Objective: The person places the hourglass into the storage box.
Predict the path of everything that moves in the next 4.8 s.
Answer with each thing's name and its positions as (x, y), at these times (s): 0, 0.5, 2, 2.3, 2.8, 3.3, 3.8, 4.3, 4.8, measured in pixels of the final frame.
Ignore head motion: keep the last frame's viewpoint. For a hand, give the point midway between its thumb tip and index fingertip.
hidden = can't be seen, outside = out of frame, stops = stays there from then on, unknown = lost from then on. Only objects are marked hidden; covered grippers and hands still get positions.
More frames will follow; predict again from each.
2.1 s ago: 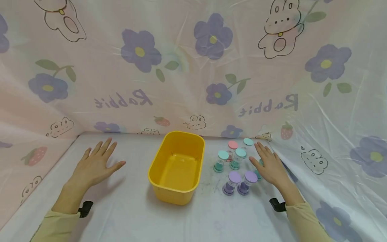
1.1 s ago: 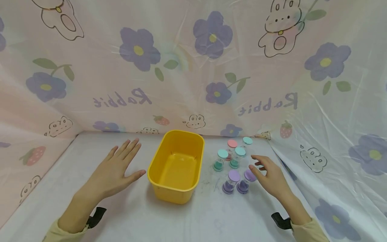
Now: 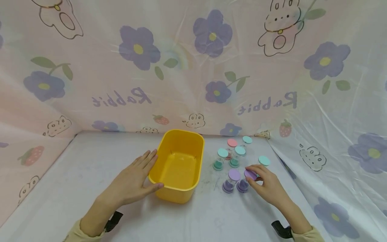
purple hourglass: (246, 181) (247, 181) (245, 149) (235, 144) (217, 138) (193, 138) (182, 143) (176, 148) (174, 152)
right hand: (249, 175) (250, 175) (251, 143) (242, 136) (220, 130) (193, 131) (181, 137) (175, 143) (173, 145)

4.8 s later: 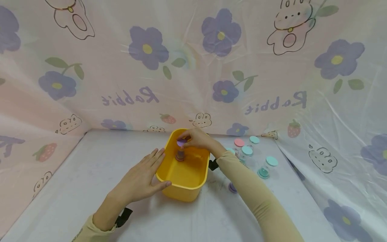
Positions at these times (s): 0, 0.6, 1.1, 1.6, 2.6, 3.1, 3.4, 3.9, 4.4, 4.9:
purple hourglass: (233, 188) (233, 188) (233, 188) (233, 188) (233, 188) (233, 188) (233, 188) (241, 183) (241, 183) (239, 178)
right hand: (180, 144) (179, 145) (182, 142) (197, 133) (237, 152) (239, 169) (240, 175) (240, 176) (240, 176) (239, 171)

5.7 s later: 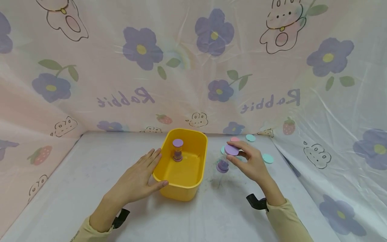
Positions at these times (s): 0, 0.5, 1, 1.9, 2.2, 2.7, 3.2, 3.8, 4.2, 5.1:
purple hourglass: (227, 159) (222, 151) (208, 145) (184, 153) (179, 153) (176, 156) (174, 158) stops
right hand: (230, 152) (226, 143) (211, 137) (182, 148) (178, 150) (175, 152) (173, 154) (173, 155) (172, 156) (192, 141)

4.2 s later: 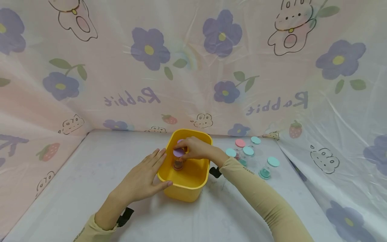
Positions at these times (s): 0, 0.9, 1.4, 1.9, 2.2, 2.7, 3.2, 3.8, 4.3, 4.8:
teal hourglass: (229, 157) (229, 157) (229, 157) (229, 157) (228, 160) (228, 159) (228, 160) (229, 154) (228, 149) (225, 143)
right hand: (177, 156) (197, 141) (222, 140) (232, 146) (231, 151) (231, 153) (231, 153) (233, 147) (233, 142) (230, 132)

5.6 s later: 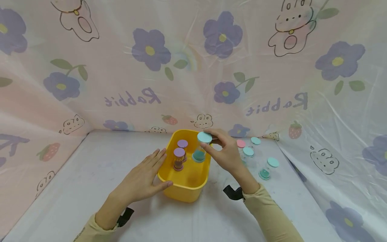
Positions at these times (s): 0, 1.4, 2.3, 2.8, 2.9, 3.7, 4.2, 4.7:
teal hourglass: (201, 147) (177, 168) stops
right hand: (204, 139) (177, 163) (175, 165) (175, 165) (175, 164) (199, 144) (233, 139) (258, 145)

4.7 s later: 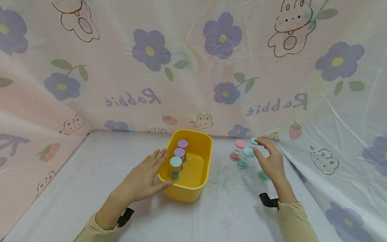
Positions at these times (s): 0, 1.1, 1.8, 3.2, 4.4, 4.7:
teal hourglass: (265, 173) (265, 173) (269, 168) (259, 158) (223, 152) (213, 154)
right hand: (257, 145) (277, 158) (275, 162) (264, 151) (227, 144) (215, 146)

